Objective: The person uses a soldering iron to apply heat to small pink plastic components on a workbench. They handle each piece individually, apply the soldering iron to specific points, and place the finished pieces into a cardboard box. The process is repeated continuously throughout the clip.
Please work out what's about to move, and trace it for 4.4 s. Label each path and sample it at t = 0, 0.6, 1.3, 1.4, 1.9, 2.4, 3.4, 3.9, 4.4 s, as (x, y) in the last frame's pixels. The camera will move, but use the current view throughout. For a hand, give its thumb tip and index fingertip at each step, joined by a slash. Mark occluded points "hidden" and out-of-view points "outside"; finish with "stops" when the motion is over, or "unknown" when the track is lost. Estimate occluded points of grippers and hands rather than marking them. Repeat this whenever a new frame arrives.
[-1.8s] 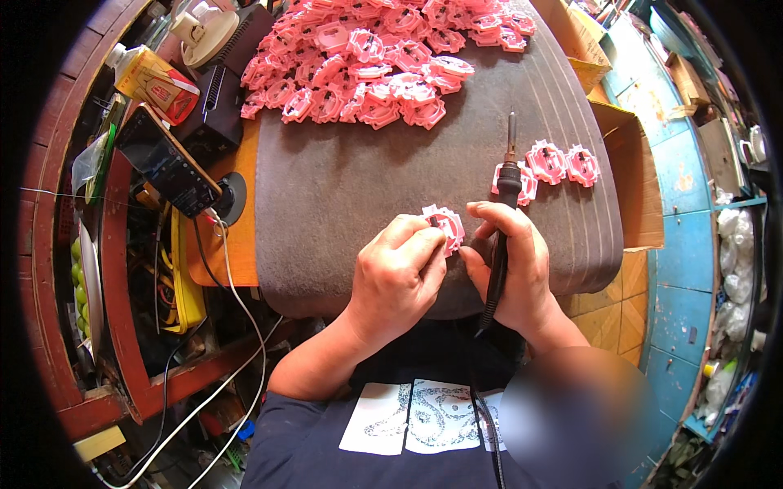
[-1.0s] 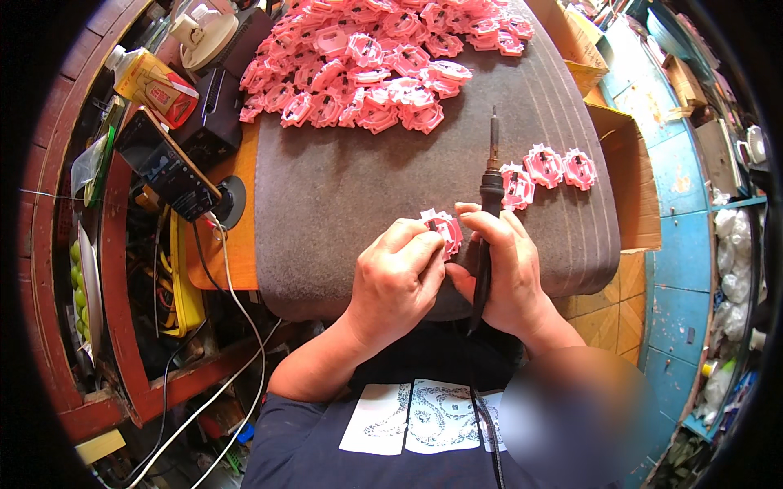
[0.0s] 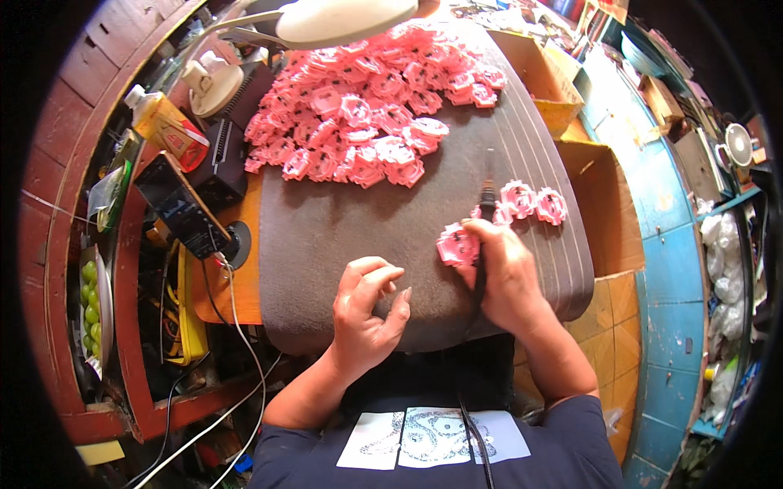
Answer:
black soldering iron: (485, 235) (582, 199) (509, 212) (491, 212) (500, 214) (504, 213) (502, 213) (470, 230) (520, 214)
pink plastic component: hidden hidden hidden hidden hidden hidden (435, 267) (411, 279) (411, 279)
pink plastic component: hidden hidden hidden hidden hidden hidden (444, 229) (449, 250) (461, 275)
pink plastic component: hidden hidden hidden hidden hidden hidden (424, 210) (428, 214) (436, 241)
pink plastic component: hidden hidden (480, 234) (474, 233) (480, 234) (485, 233) (507, 225) (520, 221) (508, 221)
pink plastic component: hidden hidden (351, 144) (342, 145) (473, 190) stops
left hand: (404, 289)/(398, 268) (444, 164)/(438, 136) (360, 135)/(332, 116) (346, 136)/(322, 119) (333, 192)/(330, 191) (330, 229)/(326, 209) (435, 295)/(428, 274) (417, 241)/(423, 215) (380, 187)/(389, 168)
right hand: (473, 264)/(470, 223) (559, 209)/(574, 182) (472, 252)/(495, 200) (463, 249)/(481, 201) (472, 247)/(483, 209) (476, 245)/(487, 207) (473, 240)/(485, 193) (455, 264)/(449, 221) (487, 247)/(504, 206)

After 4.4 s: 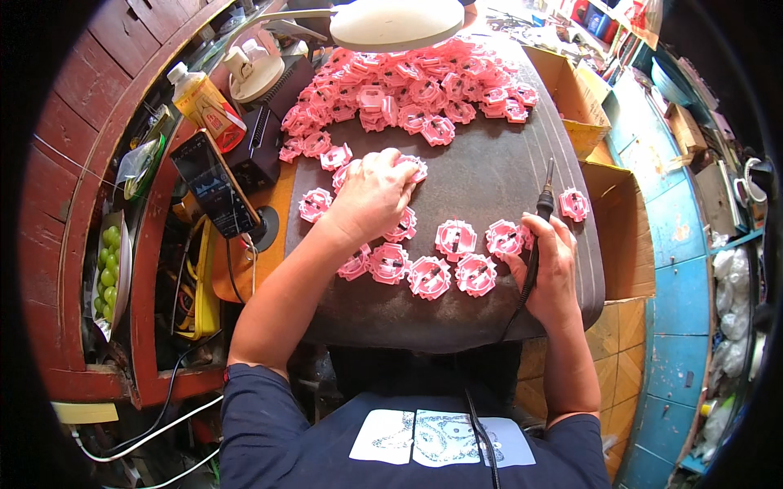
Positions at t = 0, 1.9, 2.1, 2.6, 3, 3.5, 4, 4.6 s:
black soldering iron: (540, 230) (553, 235) (551, 236) (553, 235) (556, 234) (537, 230) (541, 230) (545, 229)
pink plastic component: (412, 169) (478, 214) stops
pink plastic component: hidden (527, 179) (526, 213) stops
pink plastic component: hidden (546, 154) (541, 180) stops
pink plastic component: hidden hidden hidden hidden hidden (485, 146) (456, 154) (456, 154)
pink plastic component: hidden hidden hidden hidden hidden (490, 131) (439, 141) (439, 141)
left hand: (409, 190)/(419, 173) (538, 162)/(532, 138) (514, 148)/(505, 131) (520, 135)/(515, 123) (514, 160)/(516, 144) (469, 163)/(477, 148) (419, 150)/(428, 142) (416, 210)/(421, 202)
right hand: (505, 258)/(525, 220) (523, 256)/(542, 222) (522, 254)/(543, 219) (520, 256)/(544, 220) (525, 255)/(546, 220) (503, 259)/(527, 213) (510, 254)/(533, 212) (511, 256)/(533, 213)

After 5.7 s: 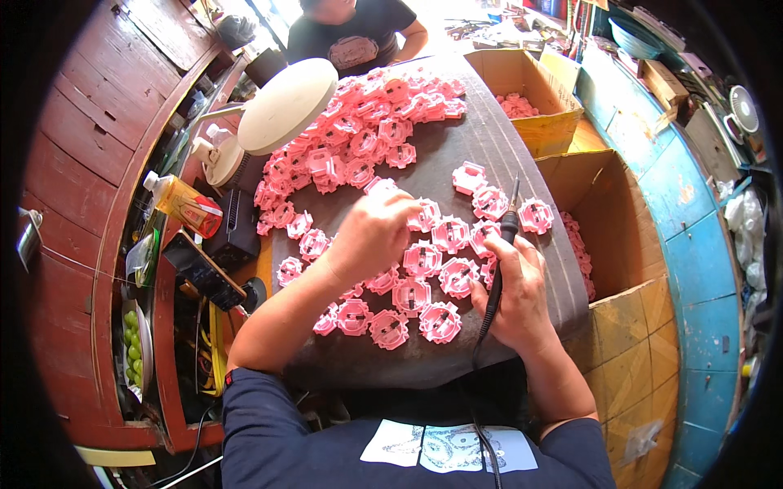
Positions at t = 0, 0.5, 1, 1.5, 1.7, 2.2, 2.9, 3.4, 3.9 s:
black soldering iron: (503, 253) (506, 252) (506, 253) (504, 252) (510, 251) (547, 218) (565, 246) stops
pink plastic component: (535, 216) (535, 216) (535, 216) (535, 216) (535, 216) (531, 218) (525, 248) stops
pink plastic component: (469, 177) (469, 177) (469, 177) (474, 178) (469, 170) (454, 197) (457, 206) stops
pink plastic component: (380, 187) (373, 174) (367, 224) hidden hidden hidden (365, 230) stops
pink plastic component: (298, 225) (298, 225) (298, 225) (298, 225) (298, 225) (298, 225) (301, 222) (302, 220) (332, 205)
left hand: (403, 221)/(415, 208) (369, 184)/(366, 178) (362, 216)/(367, 211) (464, 186)/(481, 173) (459, 169)/(469, 162) (456, 187)/(462, 183) (344, 186)/(348, 175) (307, 228)/(314, 213) (327, 198)/(339, 186)
right hand: (476, 284)/(489, 236) (478, 285)/(488, 239) (479, 284)/(489, 238) (476, 282)/(489, 238) (480, 281)/(496, 238) (522, 243)/(537, 201) (536, 268)/(552, 234) stops

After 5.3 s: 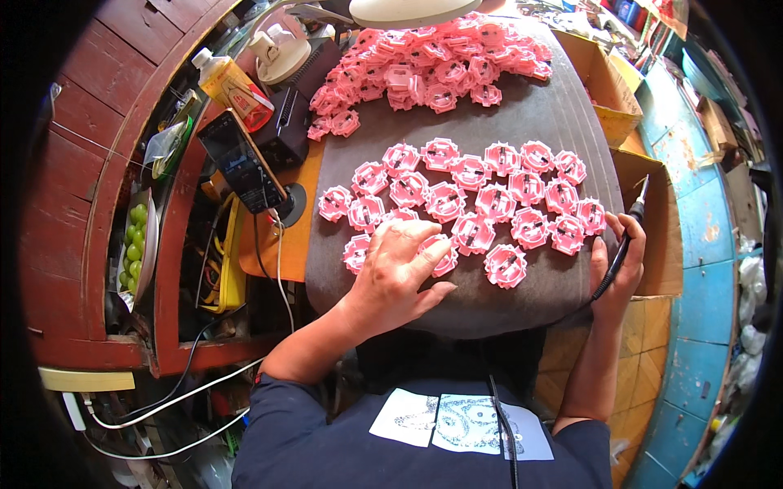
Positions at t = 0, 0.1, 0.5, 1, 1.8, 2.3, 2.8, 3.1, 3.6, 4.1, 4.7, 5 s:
black soldering iron: (629, 232) (628, 231) (627, 231) (630, 231) (627, 240) (633, 235) (660, 266) (663, 301) (511, 361) (359, 357) (335, 354) (323, 352)
solder wire: hidden hidden hidden hidden hidden hidden hidden hidden hidden (348, 369) (324, 368) (322, 373)
left hand: (443, 285)/(451, 243) (461, 293)/(471, 254) (497, 288)/(504, 255) (430, 161)/(422, 139) (528, 267)/(530, 257) (499, 295)/(513, 275) (341, 341)/(335, 335) (366, 327)/(358, 320) (352, 348)/(350, 347) (349, 368)/(352, 362) (323, 371)/(324, 368) (321, 377)/(320, 374)
right hand: (600, 242)/(621, 215) (601, 242)/(621, 215) (600, 240)/(621, 214) (602, 241)/(623, 215) (597, 245)/(621, 220) (609, 242)/(628, 217) (643, 273)/(659, 249) (640, 312)/(657, 289) (473, 383)/(482, 371) (370, 391)/(339, 376) (343, 374)/(313, 372) (333, 376)/(306, 368)

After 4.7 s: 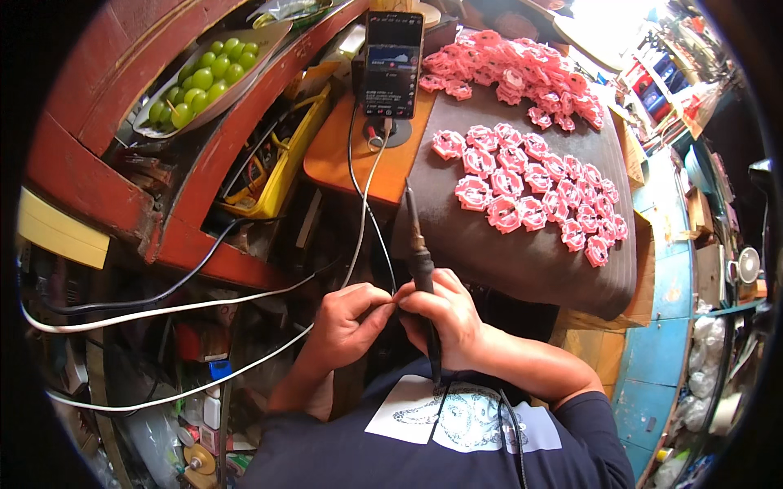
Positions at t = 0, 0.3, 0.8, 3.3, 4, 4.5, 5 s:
black soldering iron: (425, 284) (401, 282) (439, 282) (645, 223) (642, 229) stops
solder wire: (395, 302) (388, 308) (389, 314) (638, 39) (594, 187) stops
left hand: (388, 308)/(389, 304) (384, 314)/(385, 310) (377, 318)/(376, 312) (645, 21)/(641, 20) (578, 188)/(586, 183) stops
right hand: (411, 314)/(405, 297) (391, 317)/(381, 296) (414, 322)/(420, 306) (643, 225)/(647, 214) (636, 233)/(644, 222) stops

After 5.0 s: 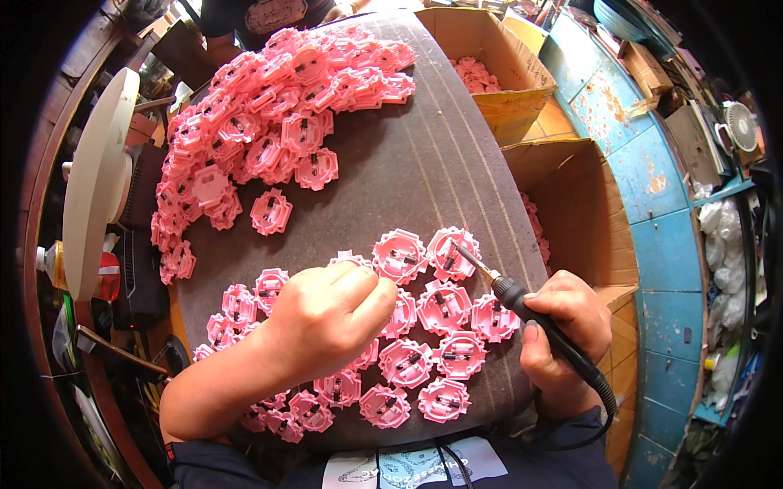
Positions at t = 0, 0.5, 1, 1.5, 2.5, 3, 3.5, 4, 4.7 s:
black soldering iron: (533, 314) (541, 322) (539, 325) (545, 325) (519, 329) (502, 331) (487, 325) (482, 322) hidden
solder wire: (414, 274) (424, 277) (424, 274) (423, 275) (414, 274) (382, 283) (372, 281) (373, 276) (376, 272)
left hand: (378, 309)/(379, 296) (386, 310)/(393, 300) (389, 312)/(388, 307) (387, 312)/(386, 305) (379, 312)/(375, 308) (349, 315)/(358, 305) (342, 314)/(346, 302) (343, 308)/(347, 297) (345, 301)/(349, 293)
right hand: (520, 327)/(530, 301) (529, 334)/(540, 309) (528, 334)/(535, 313) (531, 341)/(540, 315) (513, 338)/(518, 319) (489, 347)/(505, 322) (474, 343)/(486, 312) (466, 345)/(480, 307) unknown

